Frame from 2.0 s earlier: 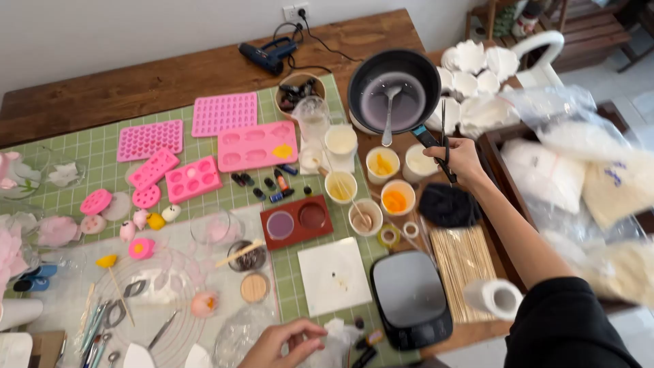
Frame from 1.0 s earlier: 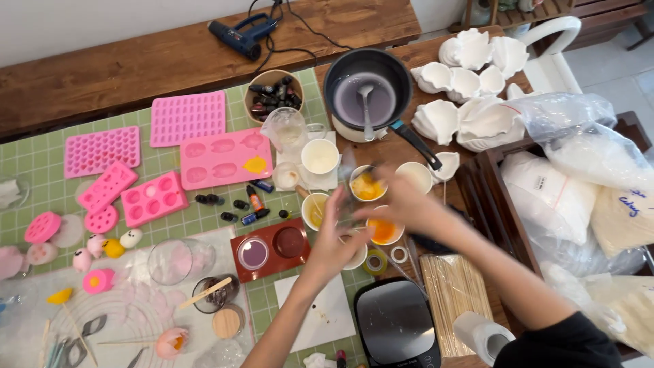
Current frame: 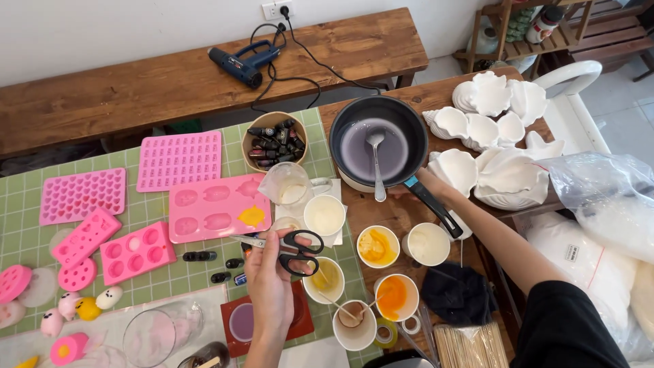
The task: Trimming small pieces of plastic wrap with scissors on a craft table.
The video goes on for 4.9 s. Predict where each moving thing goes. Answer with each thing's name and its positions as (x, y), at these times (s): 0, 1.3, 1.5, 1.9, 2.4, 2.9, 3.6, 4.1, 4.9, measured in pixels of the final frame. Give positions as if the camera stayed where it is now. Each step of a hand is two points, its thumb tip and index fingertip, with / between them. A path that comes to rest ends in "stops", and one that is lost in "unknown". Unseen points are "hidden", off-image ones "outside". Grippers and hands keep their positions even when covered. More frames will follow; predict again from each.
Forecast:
black-handled scissors: (284, 248) (290, 248) (289, 250) (290, 257) (285, 263) (264, 342) outside outside outside
left hand: (268, 235)/(288, 231) (278, 233)/(299, 232) (278, 235)/(298, 235) (280, 241)/(300, 242) (275, 246)/(295, 247) (246, 322)/(272, 317) outside outside outside
right hand: (393, 190)/(394, 188) (393, 191)/(385, 189) (411, 179)/(406, 183) (383, 187)/(388, 182) (390, 187)/(387, 186) (428, 230)/(430, 227) outside outside outside

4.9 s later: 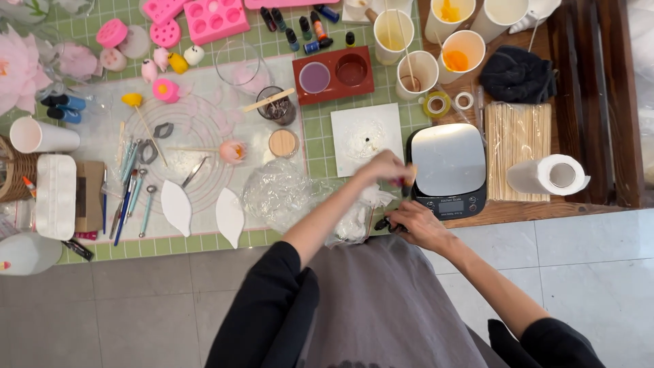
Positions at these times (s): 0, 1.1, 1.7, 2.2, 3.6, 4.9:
black-handled scissors: (399, 217) (352, 44) (340, 28) (344, 127) (413, 294) (305, 263)
bunch of small dye bottles: (403, 177) (326, 31) (312, 12) (326, 47) stops
crumpled clear plastic wrap: (280, 194) (280, 194) (280, 194) (280, 194) (295, 254) (335, 218)
left hand: (412, 177)/(404, 179) (333, 44)/(325, 35) (323, 36)/(330, 32) (276, 22)/(281, 15) (285, 221)/(286, 210) (284, 235)/(290, 218)
right hand: (399, 233)/(388, 219) (331, 41)/(339, 36) (320, 32)/(325, 32) (335, 129)/(332, 134) (404, 290)/(398, 283) (297, 274)/(301, 264)

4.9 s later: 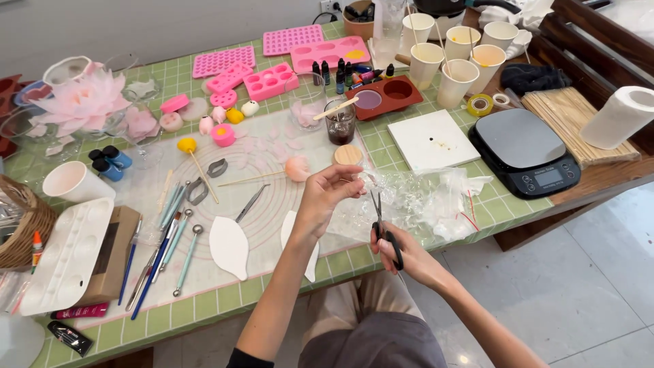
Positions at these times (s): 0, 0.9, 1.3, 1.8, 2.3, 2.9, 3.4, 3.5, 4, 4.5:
black-handled scissors: (382, 229) (386, 220) (389, 225) (392, 224) (392, 221) (395, 213) (396, 220) (392, 222) (392, 227) (395, 227)
small piece of plastic wrap: (366, 182) (371, 188) (371, 191) (372, 194) (372, 195) (380, 195) (374, 186) (376, 189) (377, 195) (363, 189)
left hand: (359, 185)/(361, 171) (368, 185)/(365, 179) (368, 186)/(366, 181) (369, 190)/(368, 187) (368, 191)/(369, 188) (377, 194)/(376, 187) (370, 182)/(378, 174) (375, 184)/(380, 169) (376, 191)/(375, 171) (364, 190)/(369, 172)
right hand: (377, 240)/(374, 244) (378, 228)/(388, 240) (381, 230)/(396, 250) (380, 228)/(399, 251) (381, 225)/(396, 249) (412, 199)/(389, 241) (408, 207)/(386, 248) (397, 214)/(382, 248) (383, 226)/(390, 252) (387, 227)/(400, 257)

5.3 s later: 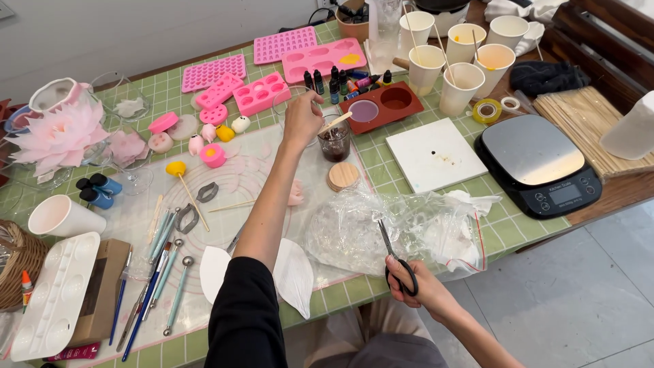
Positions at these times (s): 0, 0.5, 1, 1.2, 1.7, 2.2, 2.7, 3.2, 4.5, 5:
black-handled scissors: (394, 260) (394, 257) (424, 242) (433, 239) (420, 246) (404, 254) (394, 254) (390, 251) (399, 249) (437, 241)
small piece of plastic wrap: hidden hidden hidden hidden hidden (385, 206) (388, 216) (373, 221) (358, 212) (393, 196)
left hand: (320, 119)/(321, 103) (314, 117)/(323, 95) (320, 117)/(323, 105) (358, 196)/(359, 193) (388, 224)/(387, 210) (372, 204)/(375, 193) (376, 218)/(375, 210) (366, 218)/(366, 212) (356, 210)/(362, 200) (382, 212)/(385, 207)
right hand: (389, 259)/(400, 289) (390, 258)/(400, 288) (430, 238)/(420, 273) (442, 230)/(429, 270) (428, 240)/(414, 275) (408, 247)/(390, 277) (377, 266)/(381, 260) (375, 259)/(394, 276) (394, 247)/(405, 280) (450, 236)/(434, 275)

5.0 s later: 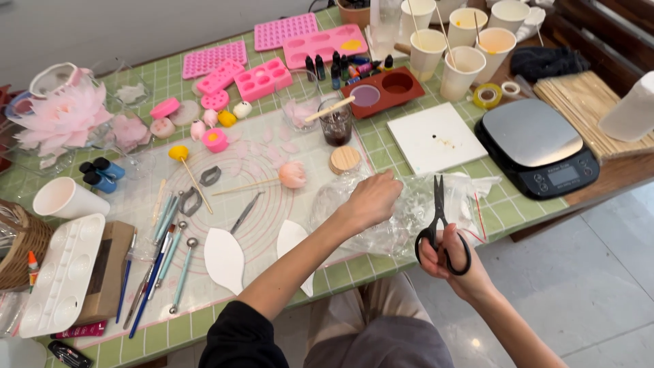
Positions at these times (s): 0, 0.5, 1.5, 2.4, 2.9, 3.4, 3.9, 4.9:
small piece of plastic wrap: (396, 186) (339, 95) (345, 102) (340, 105) hidden hidden hidden hidden
left hand: (386, 202)/(388, 197) (345, 113)/(344, 104) (343, 107)/(345, 97) (334, 120)/(341, 111) (327, 122)/(333, 120) (326, 117)/(327, 115) (329, 119)/(333, 120) (333, 110)/(332, 107)
right hand: (455, 223)/(438, 262) (449, 227)/(434, 262) (446, 230)/(432, 265) stops

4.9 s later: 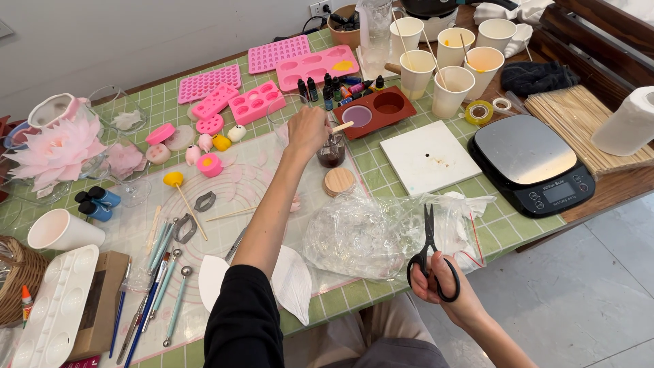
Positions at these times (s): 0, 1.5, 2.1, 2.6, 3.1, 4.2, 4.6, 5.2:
black-handled scissors: (431, 255) (438, 258) (431, 265) (394, 269) (390, 263) (393, 258) (396, 251) (391, 261)
small piece of plastic wrap: hidden hidden hidden (367, 221) (374, 222) (372, 236) (365, 221) (379, 229)
left hand: (326, 130)/(326, 128) (327, 128)/(329, 117) (366, 239)/(356, 225) (356, 219)/(355, 204) (368, 223)/(364, 217) (366, 229)/(368, 227) (360, 223)/(362, 211) (372, 227)/(371, 223)
right hand: (437, 251)/(426, 288) (446, 257)/(432, 292) (435, 264)/(427, 297) (394, 267)/(385, 292) (377, 274)/(388, 275) (382, 264)/(403, 289) (387, 253)/(401, 286) (379, 265)/(388, 283)

